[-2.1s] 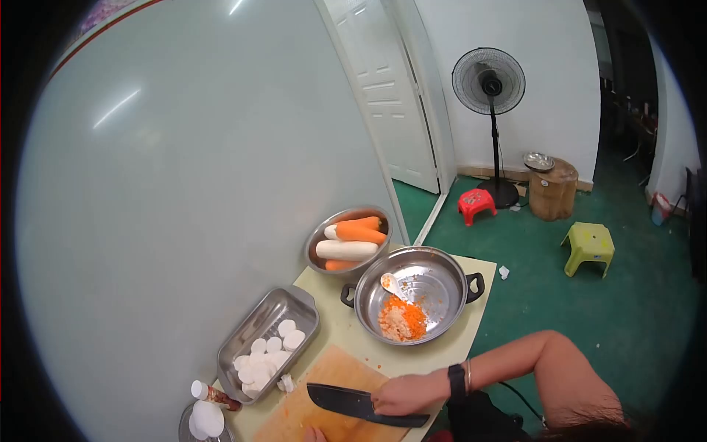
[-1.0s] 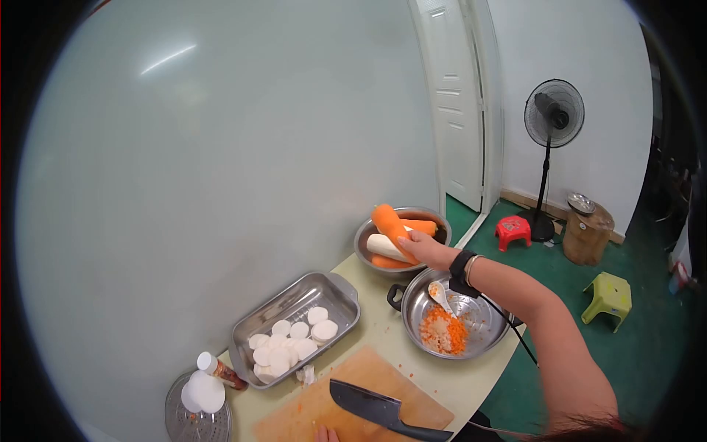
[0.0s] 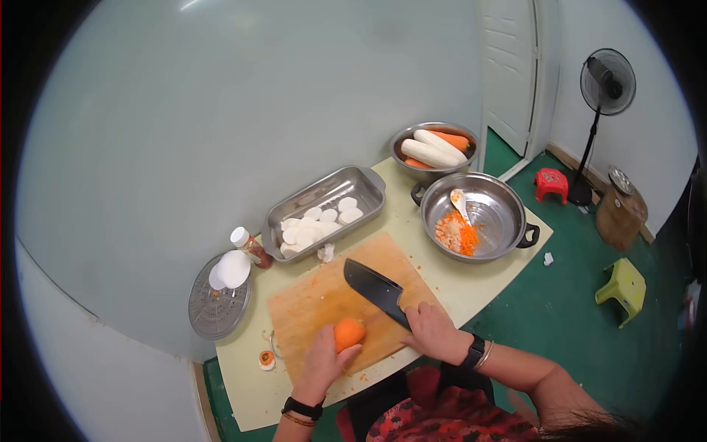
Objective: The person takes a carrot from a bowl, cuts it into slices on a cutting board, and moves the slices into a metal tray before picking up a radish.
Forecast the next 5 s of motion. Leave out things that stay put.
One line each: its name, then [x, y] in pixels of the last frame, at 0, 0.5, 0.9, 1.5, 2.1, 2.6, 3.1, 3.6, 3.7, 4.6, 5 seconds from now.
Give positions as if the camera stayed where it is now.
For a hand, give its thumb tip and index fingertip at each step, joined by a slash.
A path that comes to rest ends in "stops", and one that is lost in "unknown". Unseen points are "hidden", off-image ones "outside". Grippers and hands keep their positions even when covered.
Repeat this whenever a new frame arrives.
black kitchen knife: [383, 294] [373, 302] [357, 318] [353, 320] [361, 329] [345, 310] [349, 311] [365, 321] [363, 321] [396, 294] [393, 295]
carrot stem end: hidden hidden hidden hidden hidden hidden hidden hidden hidden [364, 311] [306, 324]
left hand: [360, 348]/[336, 331] [363, 346]/[336, 330] [365, 342]/[340, 326] [365, 341]/[344, 324] [363, 345]/[341, 326] [361, 347]/[337, 328] [363, 343]/[339, 327] [365, 343]/[339, 329] [365, 343]/[338, 330] [361, 332]/[341, 308] [368, 321]/[364, 301]
right hand: [403, 335]/[412, 317] [402, 339]/[399, 323] [390, 348]/[391, 337] [394, 354]/[390, 339] [396, 358]/[399, 349] [380, 343]/[382, 338] [380, 337]/[384, 336] [403, 352]/[400, 349] [398, 350]/[395, 347] [413, 314]/[416, 325] [411, 314]/[408, 321]

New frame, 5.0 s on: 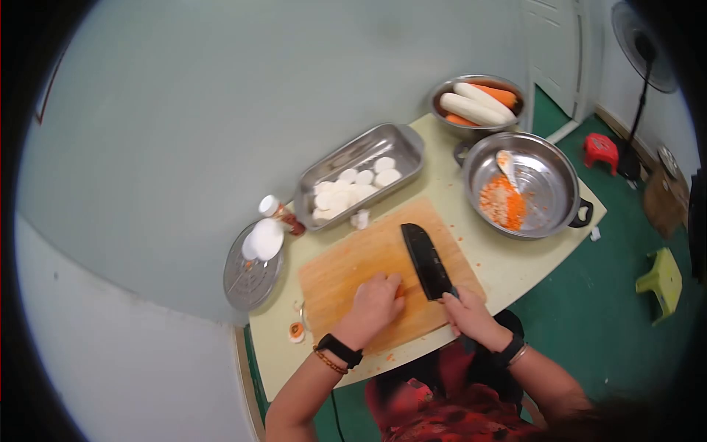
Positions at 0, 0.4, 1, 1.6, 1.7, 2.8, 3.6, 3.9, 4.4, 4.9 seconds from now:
black kitchen knife: [430, 271] [431, 271] [431, 272] [388, 281] [380, 279] [359, 282] stops
thick carrot: [392, 295] [392, 295] [392, 295] [372, 303] [372, 302] [369, 300] [371, 304] [371, 298] [373, 306] [368, 305]
carrot stem end: [334, 299] [283, 305] [295, 318] stops
left hand: [400, 300]/[396, 277] [299, 310]/[287, 299] [334, 317]/[321, 297] [375, 306]/[362, 295] [370, 299]/[361, 295] [360, 288]/[367, 303] [360, 295]/[363, 304] [358, 286]/[373, 302] [363, 298]/[365, 307] [361, 297]/[364, 304]
right hand: [446, 295]/[442, 303] [446, 296]/[441, 304] [444, 295]/[445, 306] [414, 319]/[422, 314] [409, 316]/[416, 314] [391, 310]/[391, 300] [397, 315]/[398, 310] [397, 313]/[398, 309] [395, 311]/[397, 307] [394, 309]/[398, 306]

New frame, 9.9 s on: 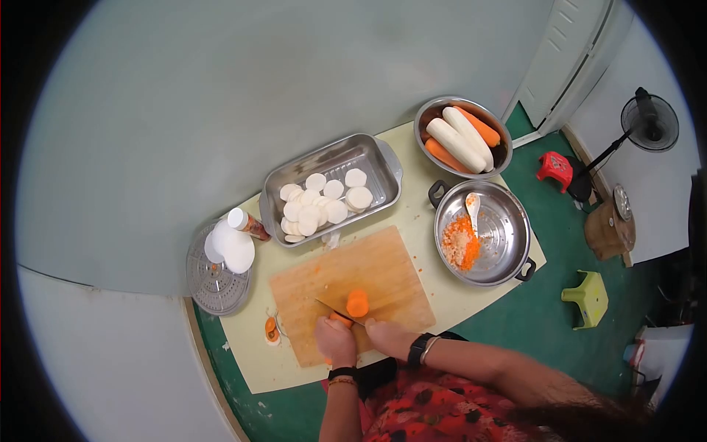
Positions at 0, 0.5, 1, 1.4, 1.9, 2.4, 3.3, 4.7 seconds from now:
black kitchen knife: [346, 316] [339, 310] [331, 317] [331, 318] [330, 318] [331, 318] [338, 319] [341, 318]

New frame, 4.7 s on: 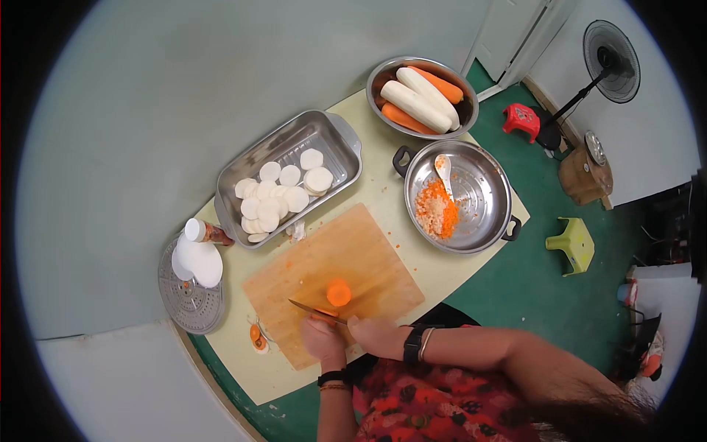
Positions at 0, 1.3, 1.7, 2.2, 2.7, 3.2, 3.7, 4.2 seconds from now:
right hand: [360, 336]/[361, 329] [356, 327]/[356, 322] [356, 326]/[356, 322] [356, 330]/[355, 323] [361, 331]/[359, 325] [359, 327]/[359, 323] [349, 321]/[350, 315] [362, 319]/[362, 315]

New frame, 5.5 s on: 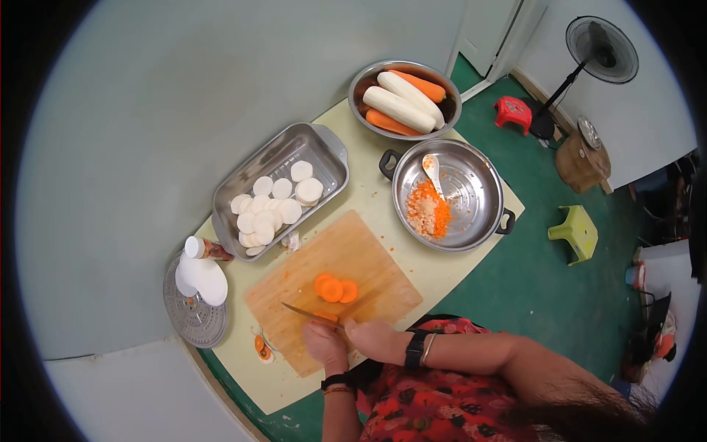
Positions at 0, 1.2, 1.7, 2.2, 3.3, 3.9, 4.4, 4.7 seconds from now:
black kitchen knife: [319, 318] [321, 314] [327, 304] [310, 317] [312, 319] [311, 317] [318, 319] [318, 317]
right hand: [359, 338]/[357, 329] [351, 328]/[352, 323] [359, 323]/[361, 319] [349, 335]/[349, 329] [348, 341]/[347, 330] [343, 335]/[345, 329] [351, 335]/[353, 328] [349, 329]/[350, 325]

